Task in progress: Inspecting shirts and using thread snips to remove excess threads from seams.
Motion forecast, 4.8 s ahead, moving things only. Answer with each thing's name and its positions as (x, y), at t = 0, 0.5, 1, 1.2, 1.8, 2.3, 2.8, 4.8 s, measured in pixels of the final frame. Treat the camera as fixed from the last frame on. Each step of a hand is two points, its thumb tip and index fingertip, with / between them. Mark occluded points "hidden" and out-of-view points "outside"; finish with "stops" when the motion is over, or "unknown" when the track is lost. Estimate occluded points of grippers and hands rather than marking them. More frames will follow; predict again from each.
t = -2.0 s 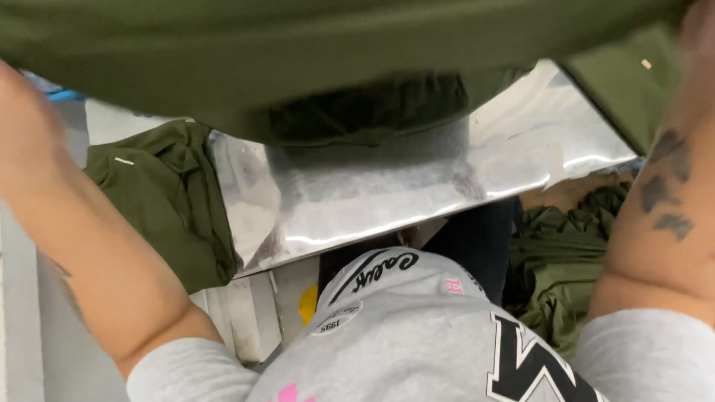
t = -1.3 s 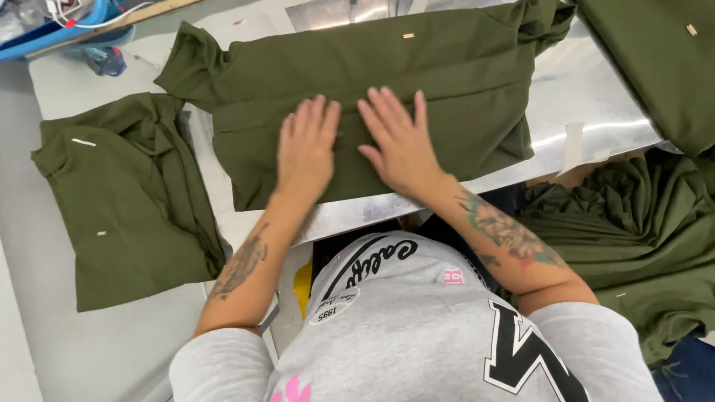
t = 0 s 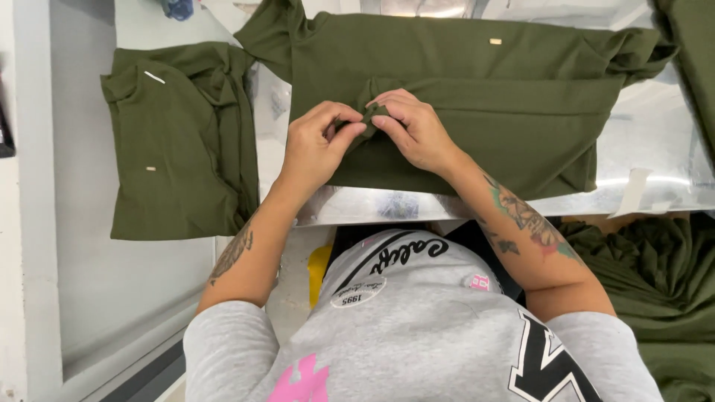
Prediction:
olive green T-shirt: (441, 100) (454, 99) (449, 99) (454, 99) (461, 103) (469, 115) (430, 121) (402, 118)
left hand: (363, 125)/(360, 121) (389, 149)/(385, 128) (349, 154)/(356, 107) (329, 134)/(336, 124) (334, 106)/(341, 103) (309, 63)/(318, 61) (461, 99)/(471, 81) (260, 101)/(253, 109)
right hand: (374, 117)/(379, 132) (386, 100)/(403, 129) (442, 124)/(465, 122) (519, 126)/(537, 122) (589, 117)/(584, 113) (471, 212)/(464, 201) (540, 121)/(556, 111) (569, 64)/(580, 69)

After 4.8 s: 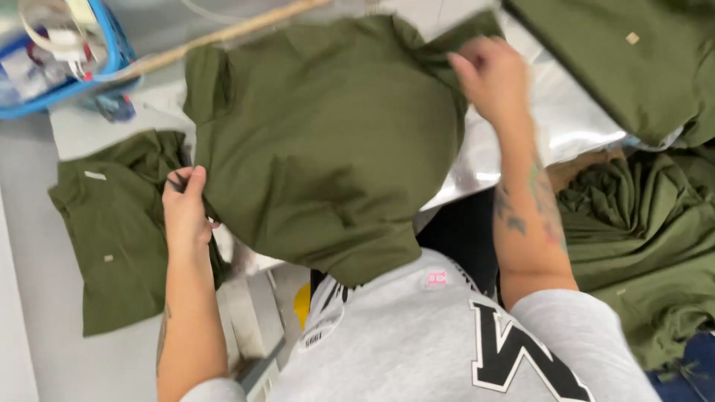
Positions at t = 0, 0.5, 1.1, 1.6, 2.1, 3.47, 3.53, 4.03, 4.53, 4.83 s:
olive green T-shirt: (330, 145) (333, 164) (361, 60) (358, 127) (358, 127) (332, 121) (334, 122) (298, 102) (217, 6) (352, 103)
pink thread snips: (179, 184) (154, 174) (120, 160) hidden hidden (207, 176) (213, 177) (8, 151) (142, 125) (194, 115)
left hand: (196, 168)/(192, 176) (17, 162)/(35, 160) (107, 115)/(110, 123) (227, 168)/(214, 153) (323, 169)/(322, 157) (237, 165)/(223, 160) (236, 173)/(229, 173) (27, 114)/outside outside (209, 193)/(215, 187)
right hand: (447, 60)/(459, 61) (540, 59)/(567, 63) (610, 55)/(603, 47) (447, 132)/(453, 104) (487, 167)/(510, 168) (451, 53)/(469, 39) (443, 60)/(457, 50) unknown

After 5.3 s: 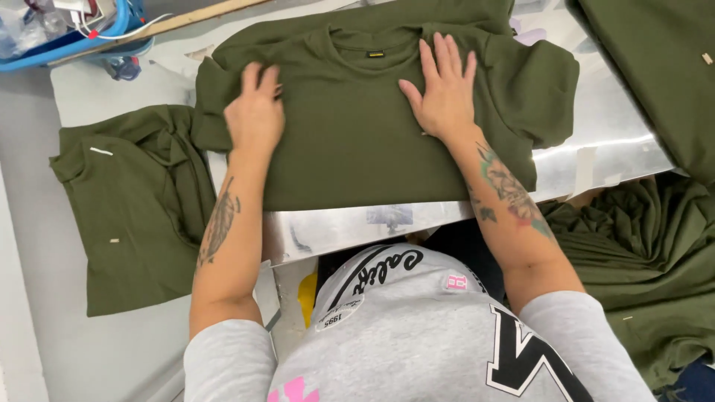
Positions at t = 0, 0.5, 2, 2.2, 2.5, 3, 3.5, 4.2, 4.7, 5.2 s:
pink thread snips: (277, 89) (317, 42) hidden (356, 69) (348, 70) (335, 71) (322, 71) (333, 72) (327, 68) (330, 74)
left hand: (274, 92)/(272, 72) (324, 41)/(312, 25) (323, 52)/(320, 38) (353, 69)/(357, 52) (332, 27)/(334, 33) (332, 57)/(329, 31) (336, 65)/(330, 38) (342, 68)/(347, 60) stops
right hand: (404, 79)/(426, 38) (397, 34)/(420, 11) (374, 139)/(393, 92) (375, 139)/(393, 92) (375, 140)/(390, 98) (408, 193)/(417, 157) outside (533, 46)/(521, 59) (467, 91)/(474, 100) (514, 115)/(531, 120)

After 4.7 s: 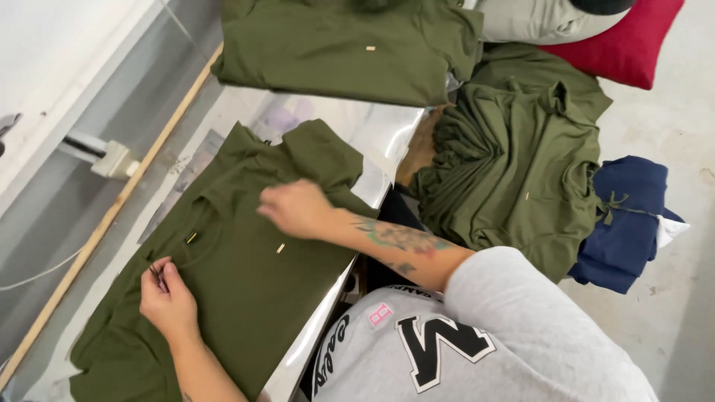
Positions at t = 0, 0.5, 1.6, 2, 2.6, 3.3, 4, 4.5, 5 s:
olive green T-shirt: (235, 268) (237, 267) (243, 273) (243, 273) (243, 273) (243, 273) (243, 273) (243, 273) (250, 275)
pink thread snips: (160, 279) (167, 279) (171, 279) (157, 285) (102, 377) (84, 381) (88, 331) (160, 269) (148, 279)
left hand: (165, 266)/(166, 260) (169, 266)/(171, 260) (173, 263)/(174, 260) (160, 266)/(161, 263) (57, 363)/(58, 351) (69, 357)/(68, 352) (102, 315)/(99, 310) (175, 254)/(156, 252) (158, 265)/(148, 265)
right hand: (261, 202)/(272, 201) (309, 181)/(322, 172) (299, 173)/(304, 134) (263, 206)/(257, 161) (268, 203)/(260, 167) (280, 270)/(253, 237) (242, 234)/(232, 198) (232, 215)/(219, 186) (223, 186)/(227, 182)

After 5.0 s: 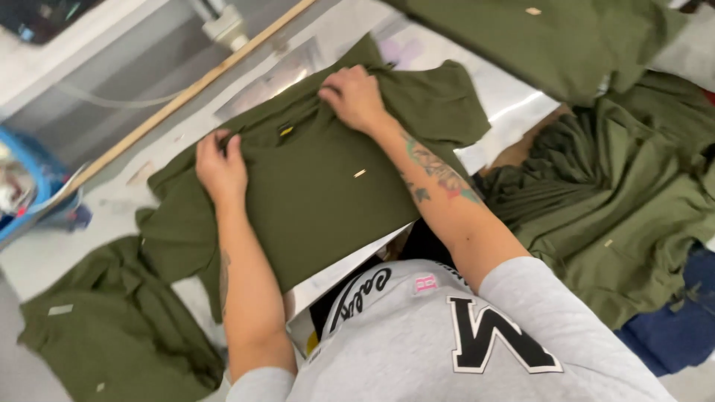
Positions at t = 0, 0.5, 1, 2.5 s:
olive green T-shirt: (313, 184) (304, 176) (288, 187) (474, 12)
pink thread snips: (222, 146) (227, 142) (241, 147) hidden
left hand: (234, 138)/(227, 133) (238, 136)/(228, 133) (256, 135)/(240, 118) (199, 131)/(183, 121)
right hand: (320, 90)/(324, 88) (304, 96)/(319, 85) (265, 131)/(265, 116) (342, 64)/(365, 38)

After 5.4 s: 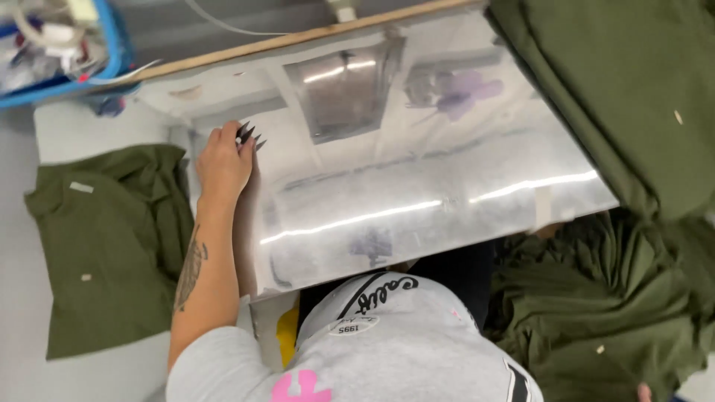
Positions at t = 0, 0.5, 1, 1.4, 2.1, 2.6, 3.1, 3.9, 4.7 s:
olive green T-shirt: (609, 329) (525, 236) (458, 162) (417, 185) (410, 188) stops
pink thread snips: (242, 137) (236, 158) (229, 182) (222, 206) (222, 206) (222, 206) (222, 206) hidden hidden
purple snack packet: hidden hidden outside outside (167, 149) (410, 157) (409, 181) (436, 208) (413, 178)
left hand: (250, 143)/(238, 131) (291, 151)/(271, 121) (322, 168)/(311, 127) outside (177, 163)/(152, 149) (392, 166)/(388, 141) (394, 184)/(396, 185) unknown

